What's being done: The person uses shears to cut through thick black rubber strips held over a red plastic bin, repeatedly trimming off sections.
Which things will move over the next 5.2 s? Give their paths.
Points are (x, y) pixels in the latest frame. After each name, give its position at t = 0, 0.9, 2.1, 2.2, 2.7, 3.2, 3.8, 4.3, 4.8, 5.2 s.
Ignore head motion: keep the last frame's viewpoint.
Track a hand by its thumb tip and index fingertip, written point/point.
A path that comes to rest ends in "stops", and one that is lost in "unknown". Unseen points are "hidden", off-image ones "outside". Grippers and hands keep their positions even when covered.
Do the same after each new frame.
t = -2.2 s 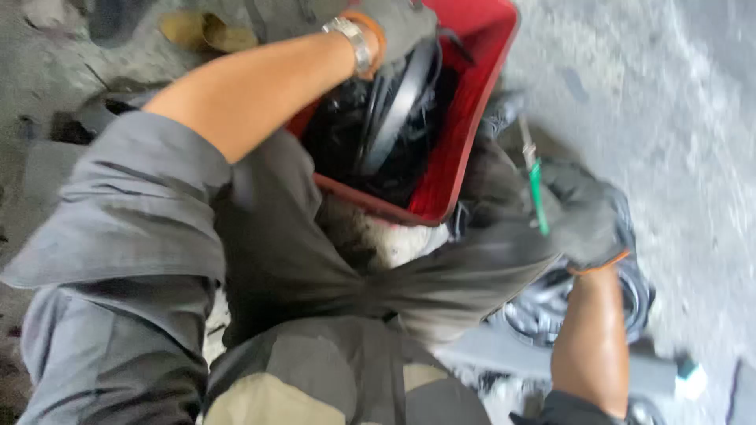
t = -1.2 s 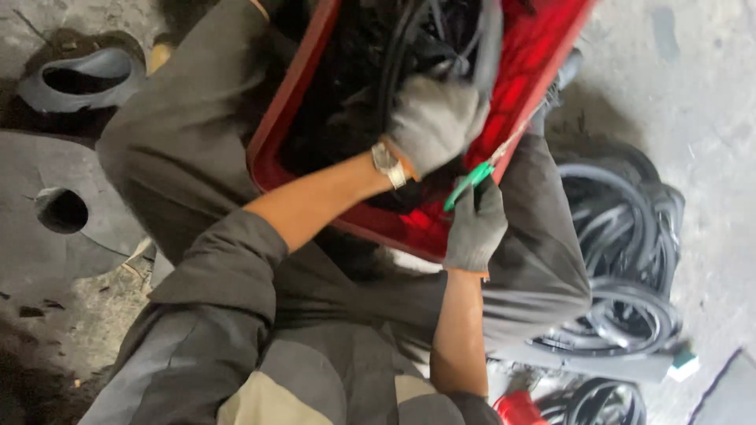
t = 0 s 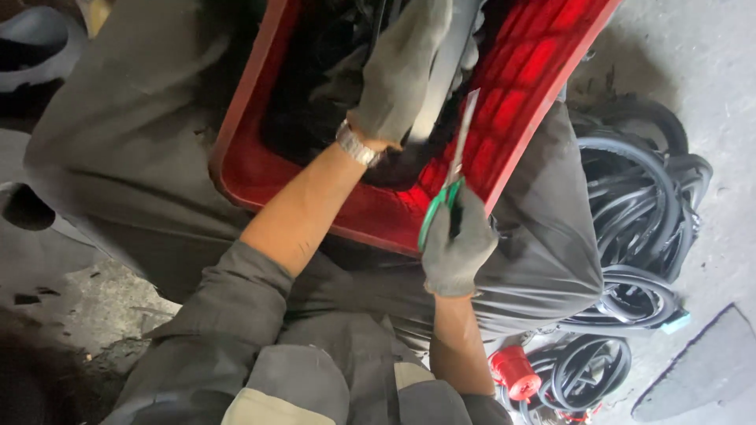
green-handled shears: (452, 179) (424, 201) (428, 184) (426, 185) (421, 172) (423, 165) (424, 164) (426, 155) (429, 149) (436, 141)
black rubber strip: (449, 59) (434, 67) (432, 79) (431, 81) (428, 75) (426, 75) (434, 72) (433, 68) stops
left hand: (441, 4)/(469, 19) (417, 11)/(448, 34) (417, 21)/(439, 43) (417, 23)/(446, 40) (417, 30)/(447, 45) (419, 31)/(444, 49) (418, 34)/(437, 40) (421, 37)/(444, 44) (418, 48)/(444, 55) (429, 36)/(449, 45)
right hand: (446, 203)/(458, 182) (413, 223)/(438, 208) (414, 209)/(440, 195) (414, 207)/(438, 194) (400, 193)/(429, 183) (402, 189)/(427, 182) (402, 187)/(438, 171) (403, 178)/(426, 173) (406, 175)/(433, 163) (414, 164)/(440, 157)

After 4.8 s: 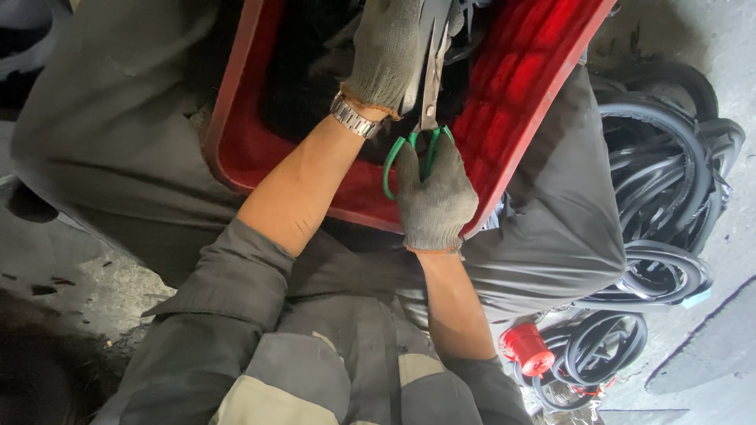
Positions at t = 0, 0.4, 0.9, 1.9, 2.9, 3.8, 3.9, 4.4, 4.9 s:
green-handled shears: (428, 117) (435, 108) (434, 126) (372, 131) (434, 112) (444, 111) (432, 126) (443, 185) (434, 137)
black rubber strip: (431, 26) (435, 27) (444, 18) outside outside (440, 13) (432, 12) (507, 63) (456, 37)
left hand: (414, 10)/(442, 17) outside/(446, 4) outside (340, 39)/(333, 8) outside outside outside (472, 8)/(507, 52) outside/(468, 9)
right hand: (404, 146)/(432, 133) (412, 134)/(439, 125) (414, 154)/(445, 133) (355, 168)/(380, 150) (410, 143)/(441, 132) (426, 140)/(446, 133) (419, 158)/(443, 139) (421, 203)/(446, 197) (408, 162)/(444, 147)

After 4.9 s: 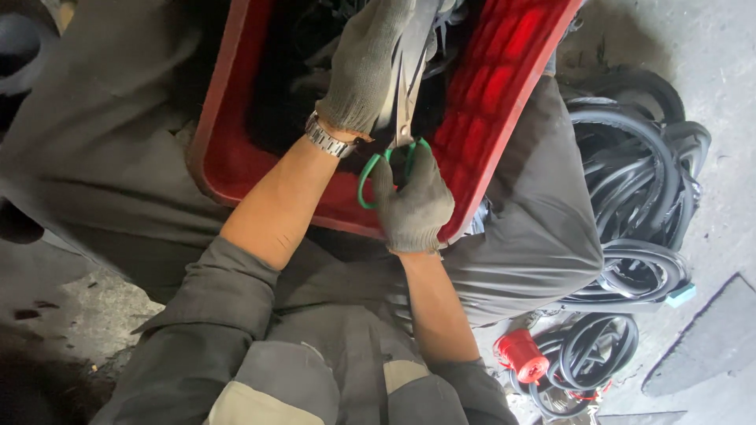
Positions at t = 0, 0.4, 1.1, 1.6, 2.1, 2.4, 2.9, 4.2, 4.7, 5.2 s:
green-handled shears: (403, 133) (408, 127) (404, 146) (402, 117) (413, 109) (404, 140) (400, 129) (400, 129) (408, 102) (395, 145)
black rubber strip: (413, 41) (410, 50) (410, 45) (398, 43) (402, 47) (410, 45) (407, 42) (405, 40) (405, 36) (394, 40)
left hand: (395, 0)/(423, 18) (393, 14)/(420, 37) (392, 10)/(418, 29) (387, 18)/(405, 27) (380, 14)/(394, 10) (385, 11)/(401, 11) (388, 16)/(405, 19) (392, 15)/(408, 16) (408, 30)/(399, 7) (391, 1)/(410, 9)
right hand: (381, 158)/(412, 142) (389, 152)/(416, 140) (387, 169)/(414, 151) (381, 140)/(407, 130) (396, 136)/(419, 124) (386, 163)/(415, 146) (379, 152)/(410, 139) (379, 154)/(412, 136) (388, 129)/(415, 122) (380, 172)/(408, 146)

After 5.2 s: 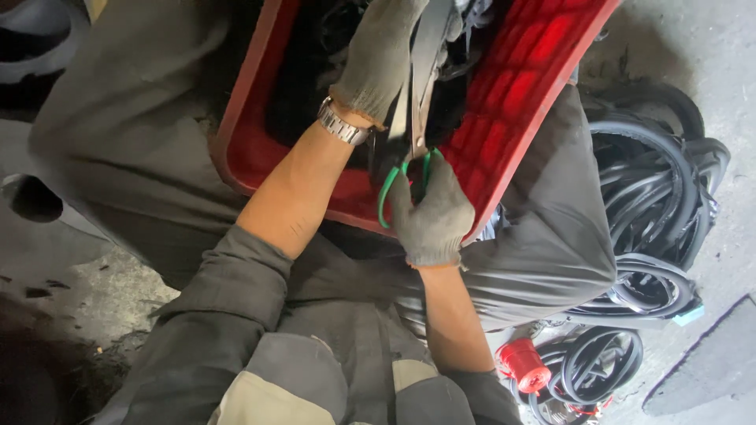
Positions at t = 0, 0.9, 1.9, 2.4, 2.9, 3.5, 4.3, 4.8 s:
green-handled shears: (418, 145) (425, 129) (424, 134) (429, 114) (432, 127) (425, 129) (419, 144) (426, 126)
black rubber strip: (428, 41) (446, 38) (440, 39) (443, 33) (439, 40) (436, 39) (430, 45) (425, 49)
right hand: (401, 171)/(431, 148) (401, 151)/(431, 142) (401, 154)/(430, 144) (403, 137)/(432, 134) (414, 150)/(440, 137) (402, 152)/(432, 138) (395, 166)/(421, 160) (407, 150)/(427, 148)

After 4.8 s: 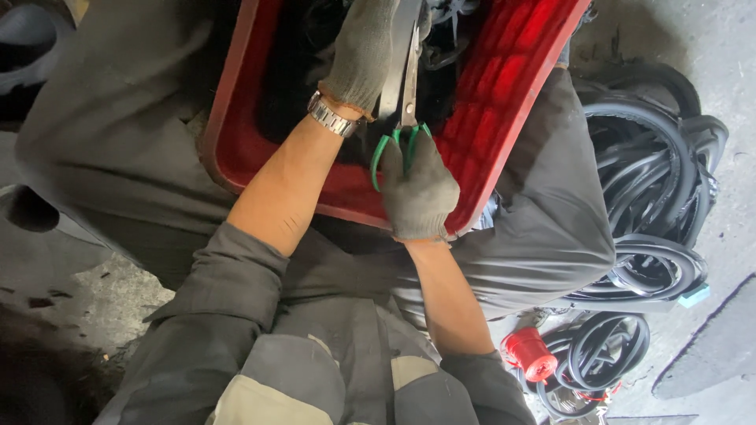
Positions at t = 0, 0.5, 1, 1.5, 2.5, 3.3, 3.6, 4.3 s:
green-handled shears: (408, 116) (402, 131) (415, 105) (402, 137) (403, 142) (418, 90) (403, 125) (411, 136)
black rubber strip: (402, 38) (405, 34) (404, 34) (399, 38) (403, 38) (404, 38) (392, 33) (418, 44)
left hand: outside/(418, 9) outside/(416, 10) (391, 0)/(415, 15) outside/(412, 6) (407, 6)/(416, 6) (413, 18)/(414, 5) outside (429, 50)/(421, 21)
right hand: (390, 141)/(411, 138) (381, 155)/(404, 152) (396, 130)/(415, 132) (383, 159)/(410, 148) (382, 162)/(403, 151) (399, 116)/(417, 126) (387, 152)/(411, 133) (391, 159)/(419, 147)

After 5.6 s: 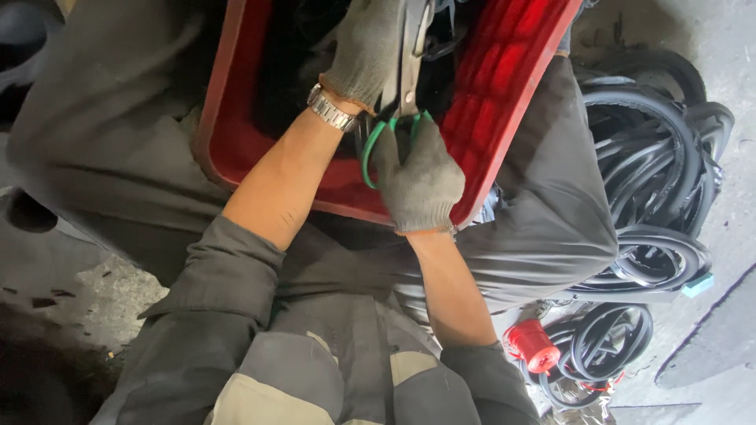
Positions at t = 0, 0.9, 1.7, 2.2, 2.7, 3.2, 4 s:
green-handled shears: (408, 104) (426, 95) (423, 132) (425, 120) (424, 104) (410, 108) (416, 100)
black rubber strip: (402, 29) (430, 22) (428, 27) (437, 23) (423, 24) (411, 17) (406, 24)
left hand: (428, 19)/outside (435, 42)/(437, 6) outside outside (435, 7)/outside outside (413, 4)/outside
right hand: (385, 130)/(415, 122) (403, 121)/(426, 124) (402, 158)/(428, 136) (397, 141)/(428, 136) (400, 130)/(428, 121) (387, 132)/(420, 124) (393, 124)/(422, 113)

